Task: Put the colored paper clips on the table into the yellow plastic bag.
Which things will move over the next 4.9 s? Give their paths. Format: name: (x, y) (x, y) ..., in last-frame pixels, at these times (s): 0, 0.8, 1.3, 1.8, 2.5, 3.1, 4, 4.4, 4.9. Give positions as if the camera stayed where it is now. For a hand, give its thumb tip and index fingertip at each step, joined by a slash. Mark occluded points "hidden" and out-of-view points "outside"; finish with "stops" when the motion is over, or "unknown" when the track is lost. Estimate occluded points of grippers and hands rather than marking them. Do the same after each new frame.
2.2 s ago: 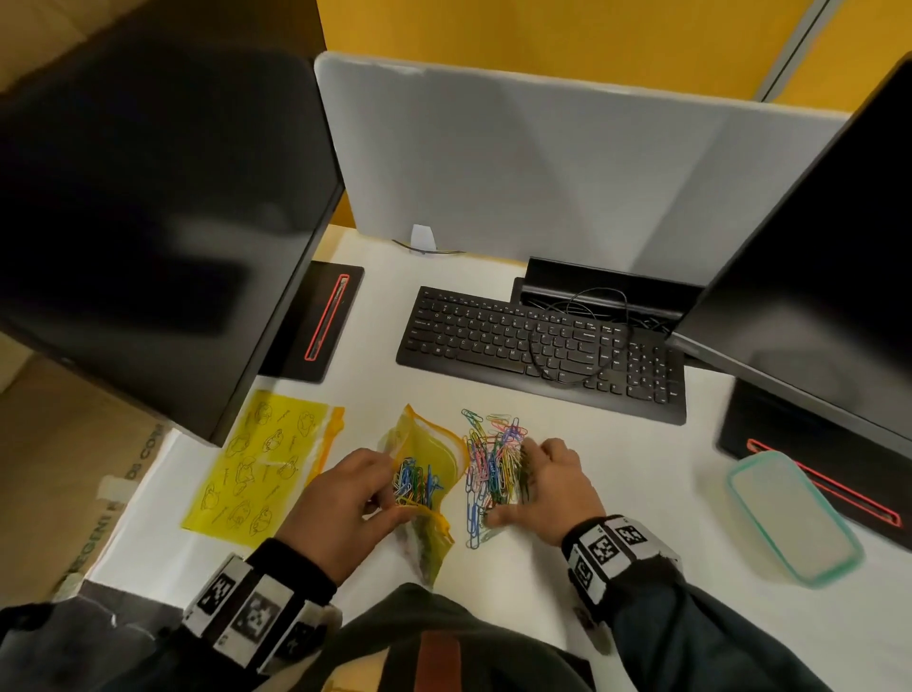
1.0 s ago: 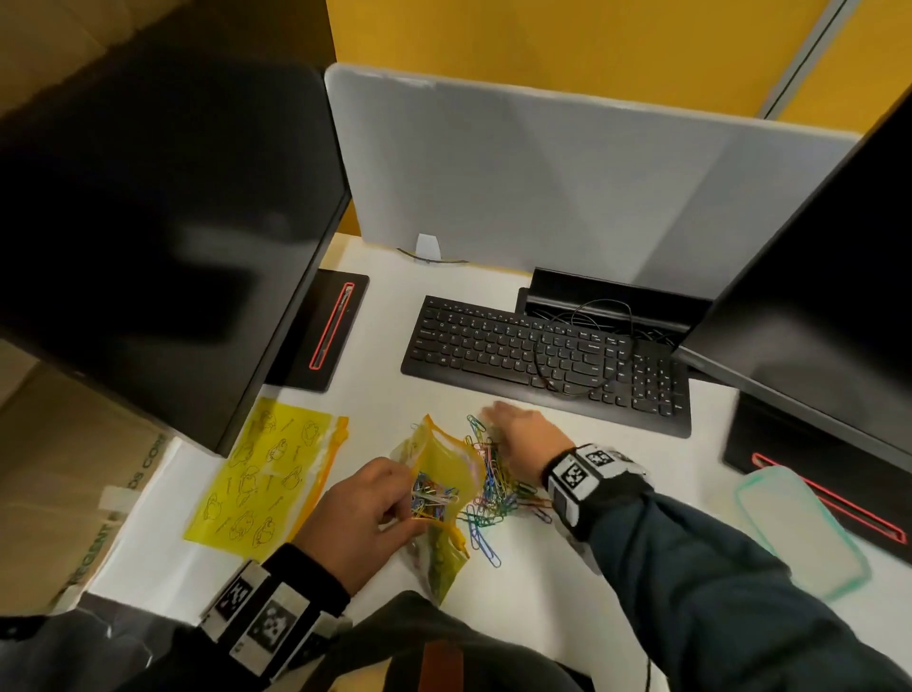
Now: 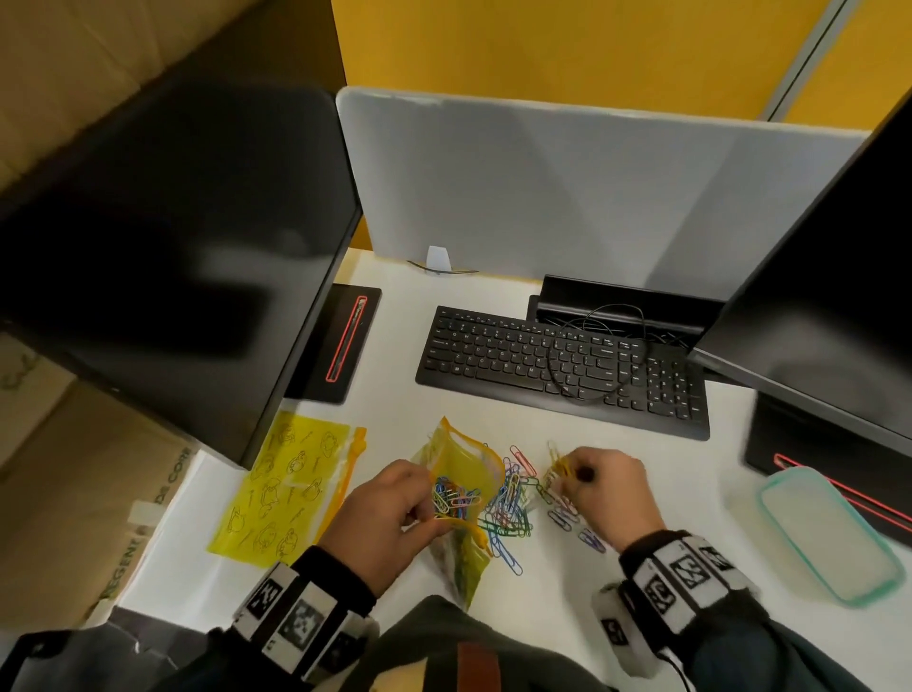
yellow zip bag with clear side: (460, 504) (465, 488) (447, 504) (444, 501) (447, 508) (420, 524) (427, 521) (424, 521) (448, 501)
bunch of colored paper clips: (530, 495) (522, 504) (508, 496) (497, 483) (512, 491) (484, 495) (502, 519) (501, 516) (511, 516)
left hand: (446, 526)/(420, 525) (453, 508)/(426, 510) (436, 522)/(409, 529) (434, 523)/(405, 522) (437, 526)/(412, 525) (413, 544)/(381, 545) (415, 544)/(389, 545) (418, 550)/(391, 559) (425, 516)/(412, 523)
right hand: (555, 480)/(560, 484) (512, 453)/(504, 435) (489, 558)/(521, 504) (526, 479)/(517, 463) (525, 469)/(531, 461) (482, 465)/(456, 438) (516, 554)/(498, 460) (533, 487)/(519, 483) (498, 439)/(499, 436)

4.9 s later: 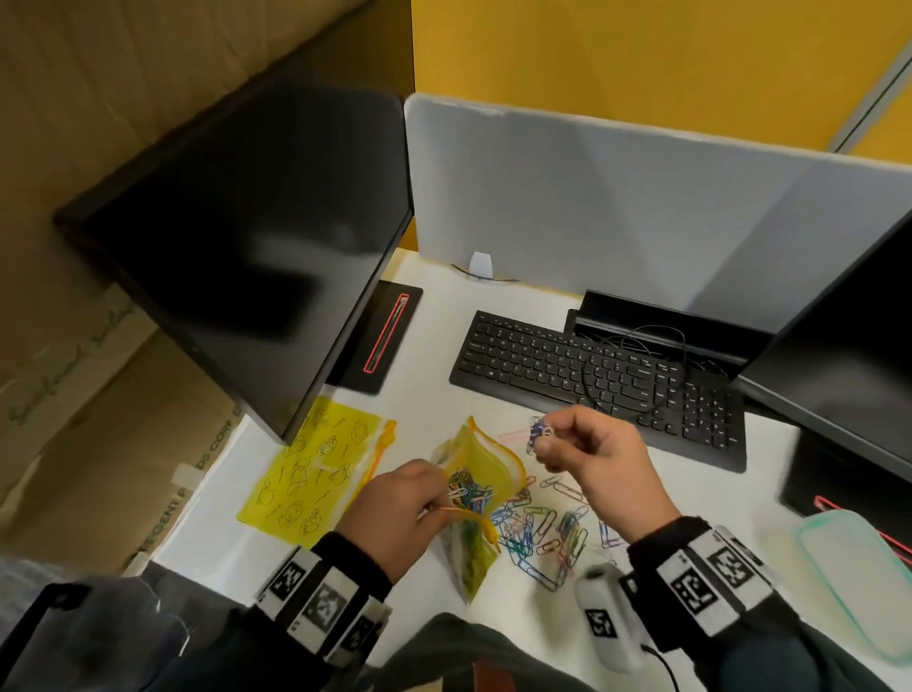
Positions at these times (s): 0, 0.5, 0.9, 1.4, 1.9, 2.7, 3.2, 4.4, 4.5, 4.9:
yellow zip bag with clear side: (479, 499) (469, 498) (474, 498) (470, 509) (464, 510) (472, 508) (471, 504) (457, 501) stops
bunch of colored paper clips: (543, 521) (537, 537) (539, 533) (527, 522) (515, 513) (512, 519) (515, 516) (509, 514) (513, 512) (513, 522)
left hand: (455, 512)/(442, 517) (451, 509)/(445, 508) (457, 510)/(449, 515) (447, 521)/(445, 524) (440, 524)/(436, 527) (455, 516)/(454, 517) (442, 518)/(441, 522) stops
right hand: (535, 444)/(537, 440) (522, 457)/(506, 424) (574, 567)/(561, 520) (537, 576)/(541, 558) (540, 523)/(533, 479) (490, 464)/(476, 460) (586, 548)/(584, 504) (541, 488)/(538, 484) (548, 493)/(545, 488) (487, 460)/(486, 456)

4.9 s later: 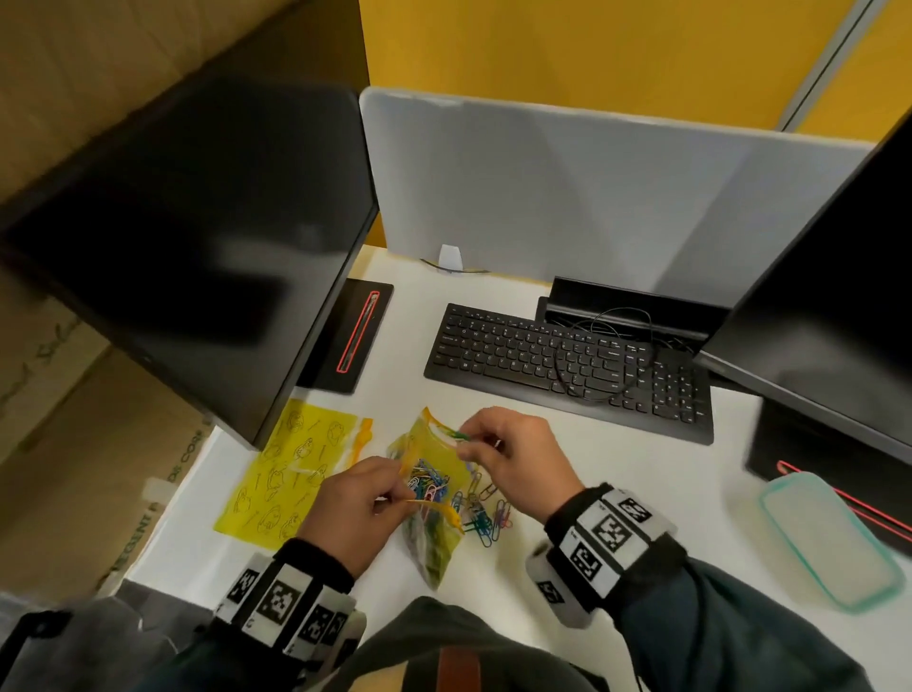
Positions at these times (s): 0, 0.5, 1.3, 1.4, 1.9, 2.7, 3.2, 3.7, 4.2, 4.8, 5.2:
yellow zip bag with clear side: (433, 492) (409, 493) (438, 496) (441, 493) (445, 497) (447, 492) (419, 478) (447, 485) (467, 492) (454, 485) (438, 487)
bunch of colored paper clips: (483, 507) (479, 493) (522, 504) (516, 502) (524, 498) (518, 490) (518, 490) (509, 484) (507, 498) stops
left hand: (412, 509)/(412, 497) (384, 510)/(386, 514) (411, 518)/(417, 522) (414, 518)/(426, 511) (426, 514)/(429, 496) (426, 506)/(426, 484) (393, 488)/(402, 490) (419, 500)/(423, 487) (442, 505)/(447, 489) (429, 499)/(431, 485) (412, 500)/(417, 500)
right hand: (459, 448)/(458, 444) (460, 533)/(440, 502) (535, 531)/(530, 463) (540, 527)/(530, 471) (563, 488)/(551, 484) (536, 587)/(547, 591) (457, 581)/(439, 528) (522, 505)/(523, 434) (558, 498)/(541, 477) (551, 498)/(547, 485) (535, 535)/(524, 449)

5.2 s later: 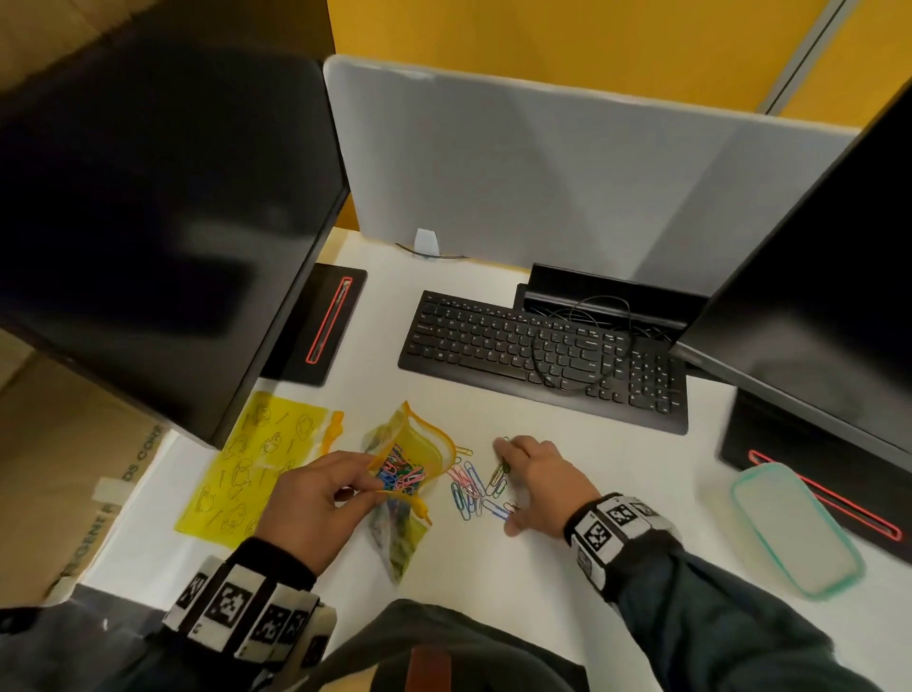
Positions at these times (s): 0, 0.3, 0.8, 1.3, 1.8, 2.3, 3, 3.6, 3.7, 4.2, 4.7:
yellow zip bag with clear side: (406, 485) (405, 486) (405, 489) (411, 486) (418, 487) (413, 481) (405, 479) (415, 499) (417, 500) (380, 483) (404, 484)
bunch of colored paper clips: (480, 489) (471, 485) (471, 486) (471, 484) (481, 494) (470, 482) (452, 481) (425, 468) (413, 491) (374, 484) (398, 485)
left hand: (379, 499)/(383, 500) (375, 504)/(379, 505) (380, 506)/(381, 506) (390, 507)/(397, 511) (392, 506)/(393, 504) (384, 499)/(389, 497) (377, 500)/(382, 495) (392, 504)/(399, 489) (388, 501)/(396, 487) (354, 494)/(357, 501) (378, 497)/(383, 500)
right hand: (508, 529)/(498, 442) (503, 483)/(482, 469) (505, 475)/(496, 465) (511, 471)/(500, 465) (479, 421)/(488, 417) (505, 480)/(492, 481) (483, 467)/(480, 464) (427, 458)/(415, 441) (428, 448)/(417, 427) (445, 477)/(436, 465) (498, 472)/(486, 458)

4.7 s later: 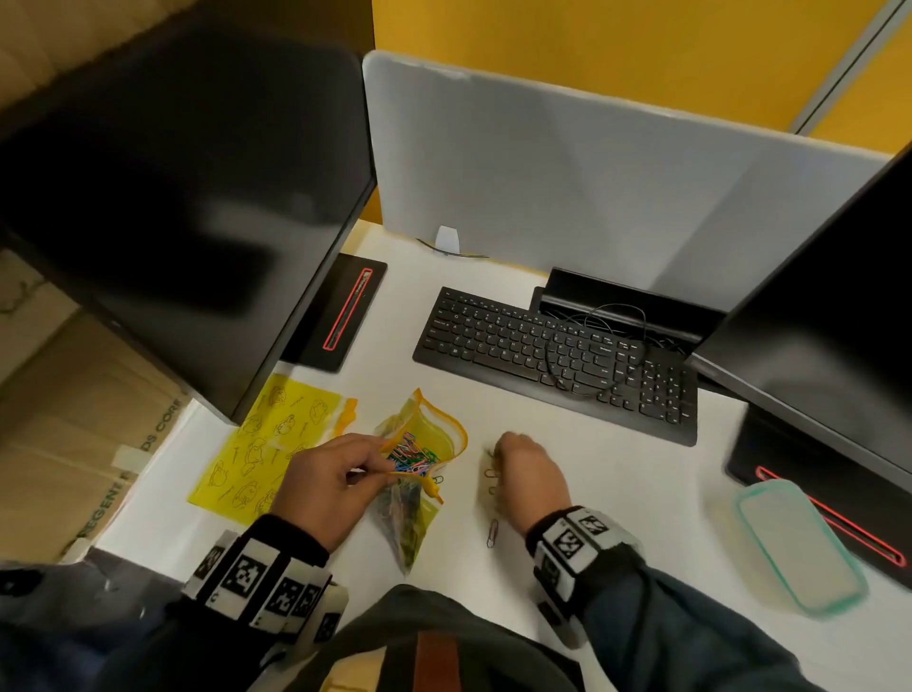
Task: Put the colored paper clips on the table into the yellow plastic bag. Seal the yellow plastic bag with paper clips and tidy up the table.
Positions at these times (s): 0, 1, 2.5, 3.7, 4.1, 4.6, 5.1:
yellow zip bag with clear side: (418, 471) (404, 467) (457, 476) (439, 465) (449, 467) (445, 469) (434, 418)
bunch of colored paper clips: (412, 471) (395, 465) (460, 470) (437, 457) (445, 462) (445, 466) (472, 453)
left hand: (390, 481)/(398, 484) (375, 472)/(384, 464) (439, 478)/(449, 471) (416, 481)/(415, 481) (438, 473)/(433, 477) (436, 468)/(441, 445) (498, 472)/(495, 460)
right hand: (507, 468)/(496, 453) (472, 509)/(471, 461) (480, 435)/(479, 423) (524, 496)/(532, 490) (526, 504)/(523, 490) (472, 410)/(468, 415) (493, 472)/(494, 481)

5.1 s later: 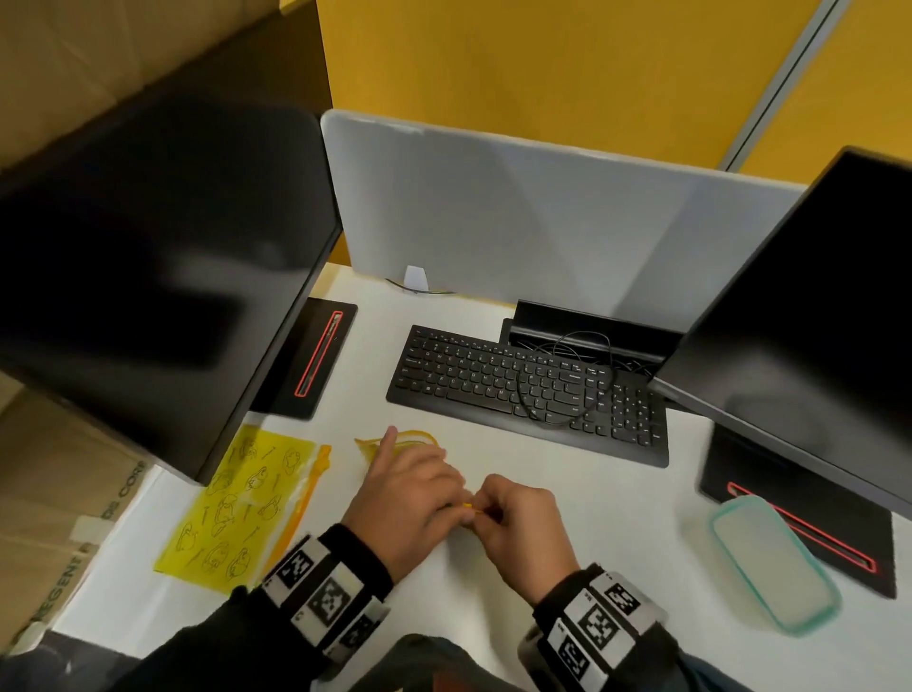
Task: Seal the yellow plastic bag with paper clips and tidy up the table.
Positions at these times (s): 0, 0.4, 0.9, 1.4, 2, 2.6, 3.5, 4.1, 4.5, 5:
yellow zip bag with clear side: (406, 464) (461, 483) (496, 452) stops
bunch of colored paper clips: (446, 497) (465, 485) (486, 472) stops
empty yellow zip bag with doodle print: (244, 508) (244, 508) (244, 508) (247, 499) (354, 468) (327, 479) stops
translucent lid with teal rim: (774, 562) (774, 562) (774, 562) (774, 562) (640, 564) (442, 545) (445, 538) (438, 543) (553, 438) (639, 473)
clear plastic container: (767, 571) (767, 571) (767, 571) (767, 571) (630, 571) (441, 555) (446, 551) (436, 561) (448, 552) (448, 552)
left hand: (470, 516)/(468, 503) (492, 481)/(477, 484) (432, 400)/(428, 390) (314, 513)/(283, 478) (415, 504)/(406, 466) (431, 517)/(408, 517) (416, 550)/(388, 537) (418, 498)/(388, 510) (391, 475)/(392, 478) (394, 496)/(393, 490)
right hand: (467, 516)/(468, 525) (509, 497)/(514, 506) (562, 427)/(559, 429) (598, 481)/(621, 453) (630, 542)/(647, 488) (463, 555)/(483, 537) (456, 509)/(467, 499) (457, 541)/(486, 552) (595, 450)/(599, 473) (652, 507)/(660, 529)

